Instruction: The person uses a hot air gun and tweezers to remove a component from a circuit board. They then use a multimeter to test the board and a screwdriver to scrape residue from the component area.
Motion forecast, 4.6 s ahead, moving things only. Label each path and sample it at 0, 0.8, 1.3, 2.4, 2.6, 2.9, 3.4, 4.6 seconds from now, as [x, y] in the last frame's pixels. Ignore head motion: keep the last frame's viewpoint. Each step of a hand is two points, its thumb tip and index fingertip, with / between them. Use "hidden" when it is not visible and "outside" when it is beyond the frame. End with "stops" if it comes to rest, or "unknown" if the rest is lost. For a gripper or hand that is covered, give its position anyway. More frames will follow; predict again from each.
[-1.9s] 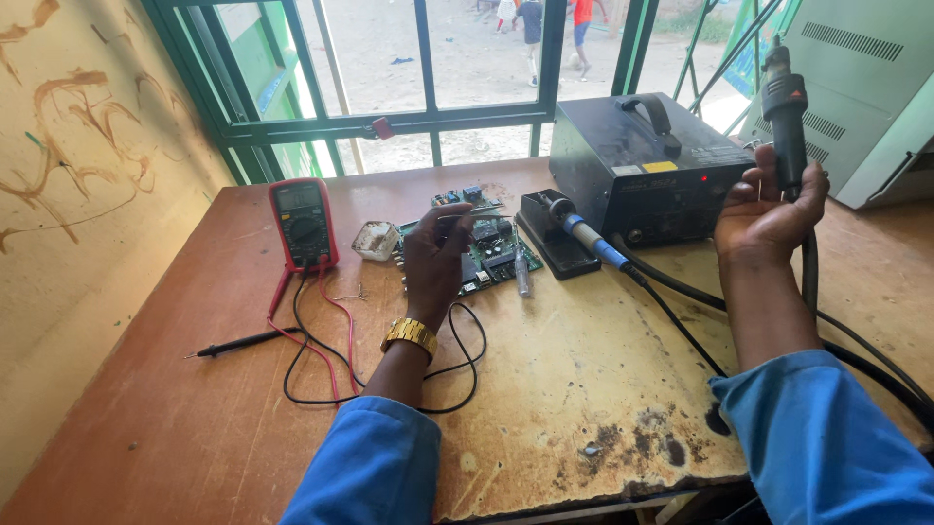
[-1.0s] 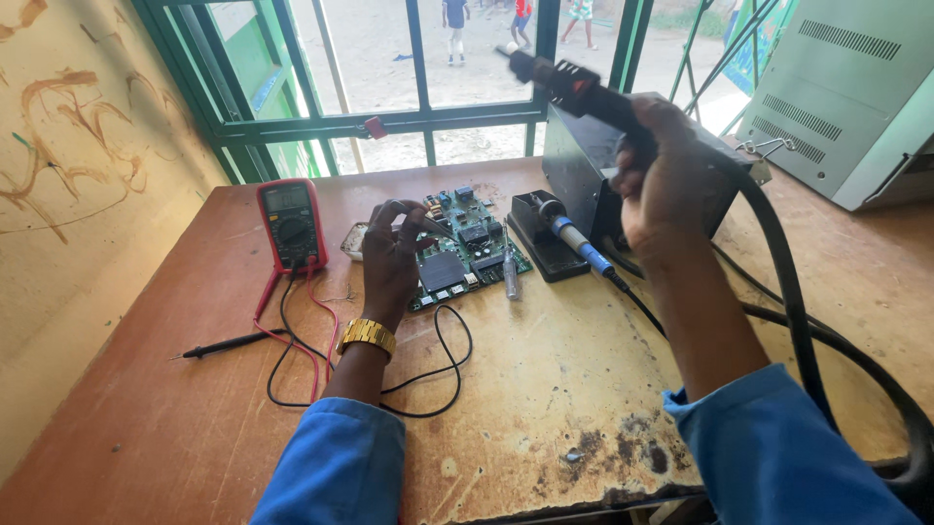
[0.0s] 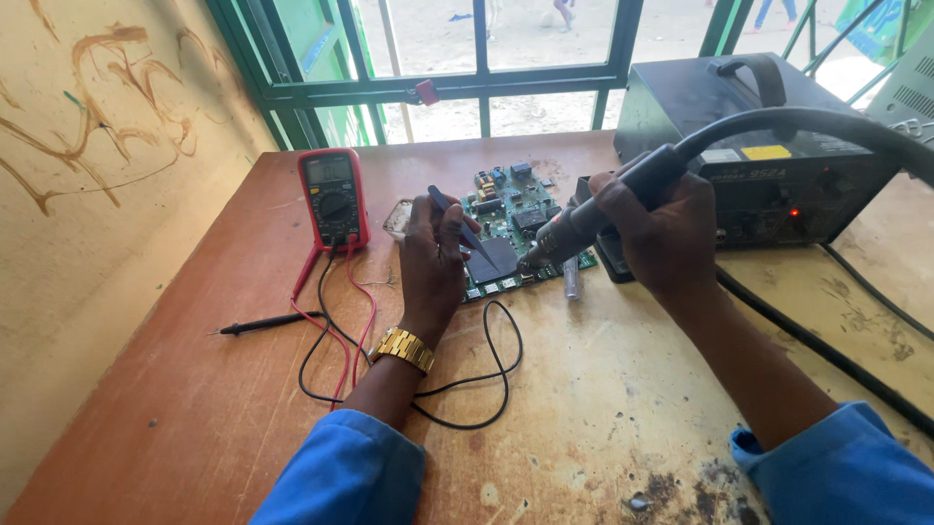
metal tweezers: [466, 230] [473, 239] [466, 240] [507, 321] [518, 362] [456, 336] [449, 250] [431, 188]
left hand: [457, 203]/[459, 208] [467, 211]/[464, 212] [454, 205]/[457, 209] [503, 311]/[491, 291] [514, 354]/[506, 330] [456, 327]/[449, 317] [443, 245]/[433, 234] [424, 185]/[420, 187]

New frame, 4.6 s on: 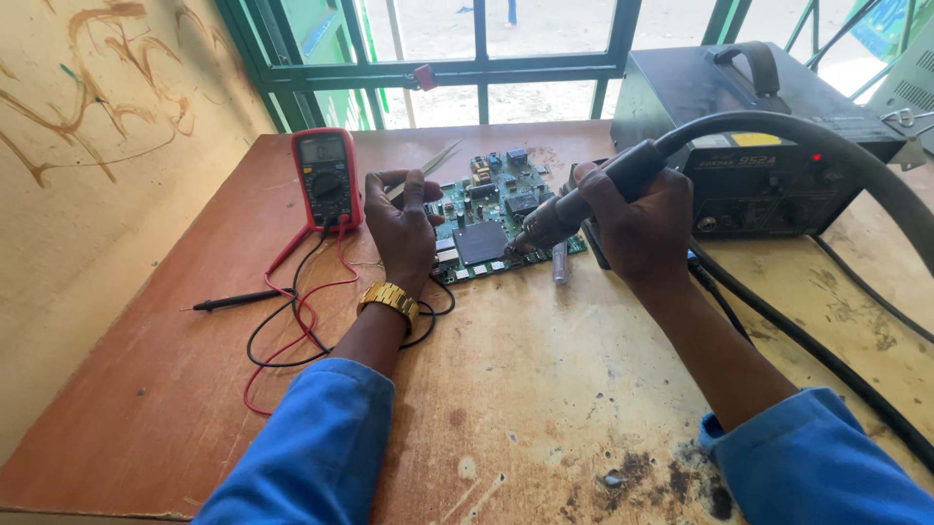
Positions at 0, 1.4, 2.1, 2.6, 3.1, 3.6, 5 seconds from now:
metal tweezers: [422, 172] [435, 244] [434, 242] [432, 246] [435, 249] stops
left hand: [414, 168]/[410, 171] [433, 243]/[423, 236] [442, 234]/[417, 239] [440, 242]/[420, 246] [433, 260]/[428, 251] [436, 254]/[430, 252] [442, 255]/[432, 254]
right hand: [583, 168]/[584, 189] [583, 171]/[590, 186] [582, 171]/[591, 185] [582, 170]/[589, 191] [582, 169]/[587, 197] [585, 167]/[595, 205] [585, 167]/[593, 198]

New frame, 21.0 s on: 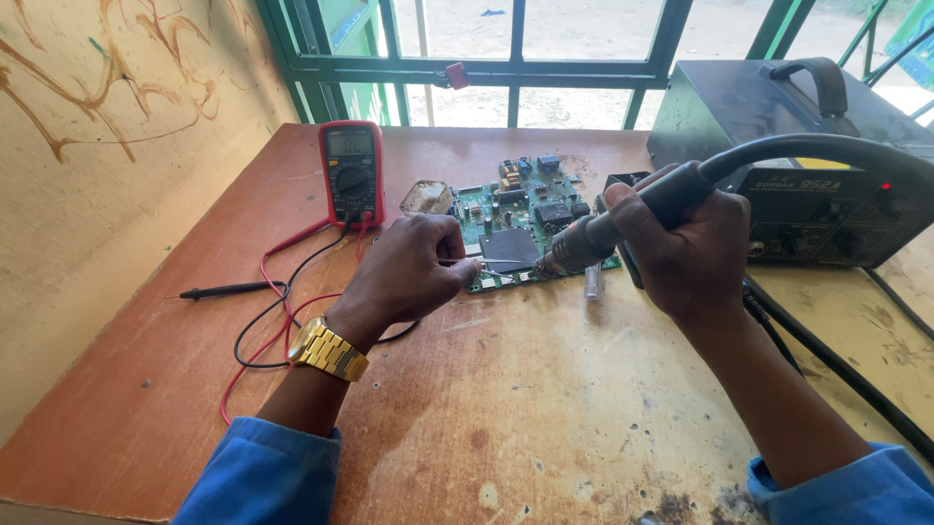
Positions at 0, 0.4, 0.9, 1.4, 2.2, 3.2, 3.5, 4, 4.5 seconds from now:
metal tweezers: [482, 262] [489, 271] [495, 283] [510, 302] [504, 297] stops
left hand: [474, 265]/[460, 265] [485, 283]/[467, 282] [499, 292]/[479, 301] [509, 320]/[493, 327] [500, 315]/[487, 322] [490, 317]/[478, 317] [489, 315]/[481, 314] stops

